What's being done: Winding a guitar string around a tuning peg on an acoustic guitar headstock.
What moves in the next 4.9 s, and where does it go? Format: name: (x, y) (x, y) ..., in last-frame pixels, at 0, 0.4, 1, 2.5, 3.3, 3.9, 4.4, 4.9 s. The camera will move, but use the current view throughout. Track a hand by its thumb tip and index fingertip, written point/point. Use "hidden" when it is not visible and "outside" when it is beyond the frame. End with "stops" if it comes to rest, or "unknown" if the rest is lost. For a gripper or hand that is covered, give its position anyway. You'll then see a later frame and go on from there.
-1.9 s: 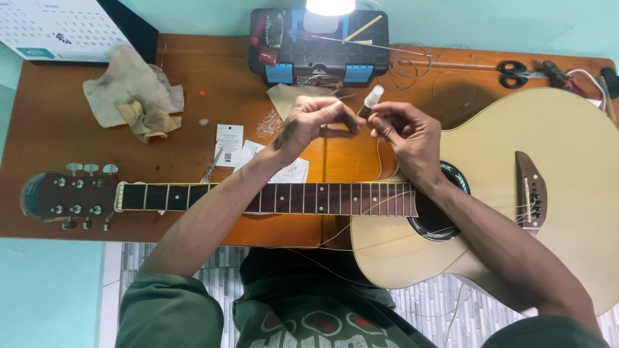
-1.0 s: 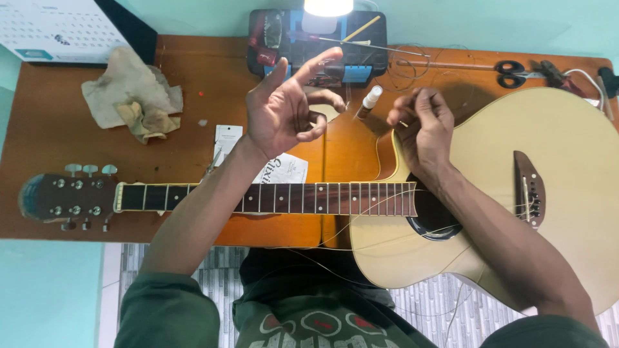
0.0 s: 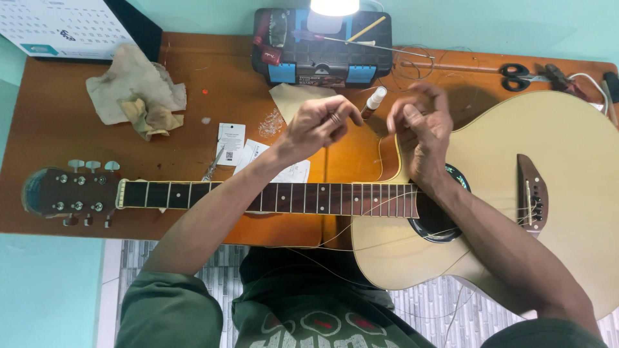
thin metal guitar string: (360, 114) (323, 89) (335, 99) (356, 106) (364, 115) (348, 110) (342, 114) (344, 110)
left hand: (347, 105)/(362, 124) (316, 78)/(344, 93) (335, 92)/(353, 112) (341, 108)/(354, 116) (350, 134)/(357, 150) (358, 132)/(363, 74) (349, 118)/(354, 67) (343, 111)/(353, 66)
right hand: (407, 106)/(413, 86) (369, 145)/(367, 136) (345, 192)/(333, 178) (386, 121)/(392, 118) (369, 138)/(396, 88) (351, 147)/(381, 88) (402, 130)/(430, 109) (412, 110)/(421, 86)

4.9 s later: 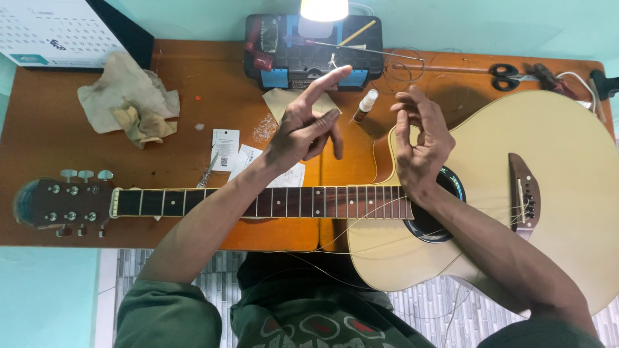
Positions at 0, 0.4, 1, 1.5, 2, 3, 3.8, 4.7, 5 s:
thin metal guitar string: (337, 112) (332, 108) (334, 110) (333, 108) (348, 116) (356, 125) (358, 125) (348, 129) (346, 130)
left hand: (336, 113)/(345, 69) (332, 106)/(338, 63) (331, 108)/(315, 47) (326, 101)/(306, 43) (328, 103)/(307, 50) (352, 125)/(357, 125) (354, 128)/(359, 129) (339, 106)/(352, 138) (301, 84)/(358, 126)
right hand: (404, 111)/(412, 87) (402, 122)/(384, 123) (403, 129)/(378, 110) (397, 119)/(386, 108) (383, 118)/(389, 110) (366, 128)/(359, 127) (359, 126)/(357, 130) (368, 128)/(363, 105) (365, 135)/(354, 127)

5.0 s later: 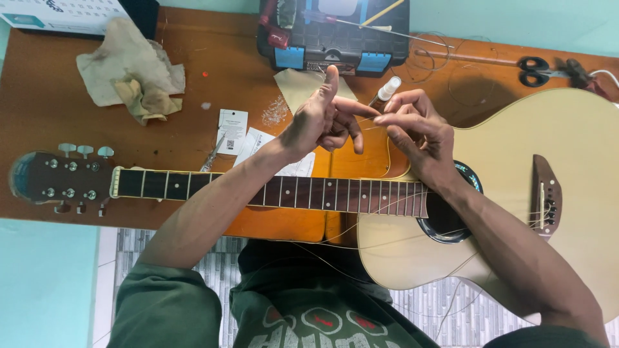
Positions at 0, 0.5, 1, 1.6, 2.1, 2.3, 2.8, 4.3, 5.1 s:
thin metal guitar string: (368, 120) (362, 118) (333, 95) (306, 94) (364, 128) (381, 121) (375, 112) (372, 126) (367, 137)
left hand: (323, 66)/(380, 117) (313, 65)/(375, 100) (284, 55)/(354, 59) (343, 101)/(363, 98) (377, 123)/(348, 124) (382, 152)/(356, 145) (368, 113)/(378, 113) (366, 123)/(375, 128) (361, 133)/(369, 136)
right hand: (387, 126)/(377, 117) (388, 136)/(383, 137) (395, 130)/(400, 96) (361, 221)/(354, 243) (355, 163)/(372, 133) (393, 112)/(392, 106) (381, 118)/(384, 109) (376, 127)/(376, 123) (370, 136)/(366, 137)

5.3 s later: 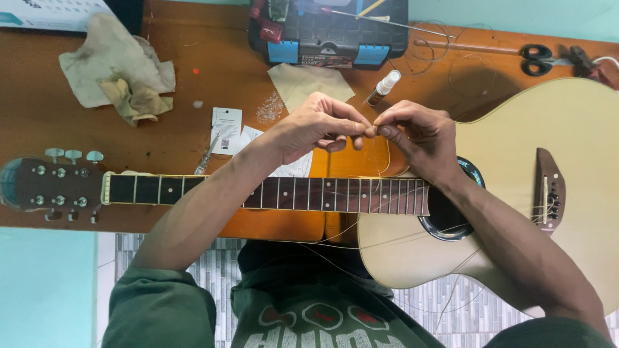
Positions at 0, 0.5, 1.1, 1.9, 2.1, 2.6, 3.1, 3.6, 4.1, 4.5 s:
thin metal guitar string: (371, 128) (366, 139) (363, 146) (379, 115) (380, 117) (376, 121) (377, 113) (378, 121) (378, 130) (382, 112)
left hand: (365, 130)/(377, 130) (360, 135)/(369, 142) (357, 146)/(367, 150) (369, 117)/(381, 113) (371, 119)/(379, 115) (370, 123)/(374, 121) (372, 114)/(377, 110) (375, 120)/(377, 116) (370, 128)/(373, 124) (372, 119)/(379, 104)
right hand: (375, 128)/(375, 125) (371, 136)/(368, 135) (370, 138)/(366, 145) (381, 121)/(384, 112) (382, 120)/(379, 115) (374, 129)/(372, 126) (378, 122)/(372, 114) (380, 123)/(380, 116) (378, 135)/(379, 129) (382, 122)/(380, 113)

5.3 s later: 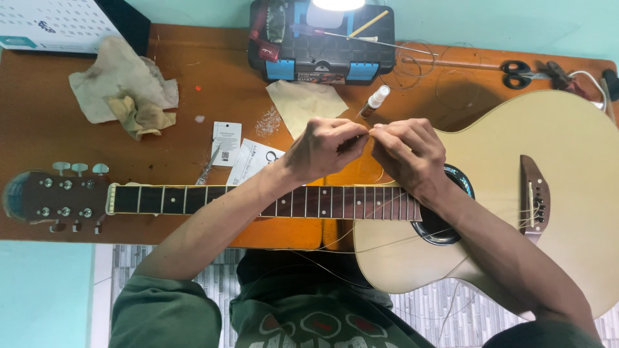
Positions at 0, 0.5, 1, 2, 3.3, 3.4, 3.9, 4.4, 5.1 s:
thin metal guitar string: (368, 132) (365, 119) (371, 137) (362, 142) (359, 144) (359, 143) (365, 127) (364, 136) (360, 136)
left hand: (367, 137)/(370, 136) (359, 119)/(367, 122) (366, 137)/(371, 140) (363, 143)/(364, 155) (354, 145)/(354, 158) (355, 142)/(356, 155) (358, 133)/(370, 143) (361, 138)/(364, 153) (356, 134)/(357, 149)
right hand: (372, 134)/(368, 133) (383, 124)/(380, 113) (372, 138)/(372, 136) (365, 144)/(363, 144) (361, 147)/(360, 146) (360, 146)/(359, 146) (369, 133)/(367, 123) (364, 138)/(364, 133) (366, 140)/(364, 137)

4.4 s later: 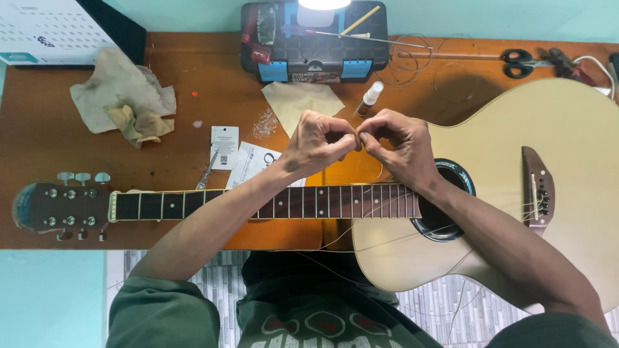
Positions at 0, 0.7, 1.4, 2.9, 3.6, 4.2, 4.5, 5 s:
left hand: (354, 137)/(357, 151) (349, 133)/(352, 147) (351, 136)/(354, 151) (355, 132)/(359, 147) (351, 138)/(357, 150) (348, 149)/(347, 163) stops

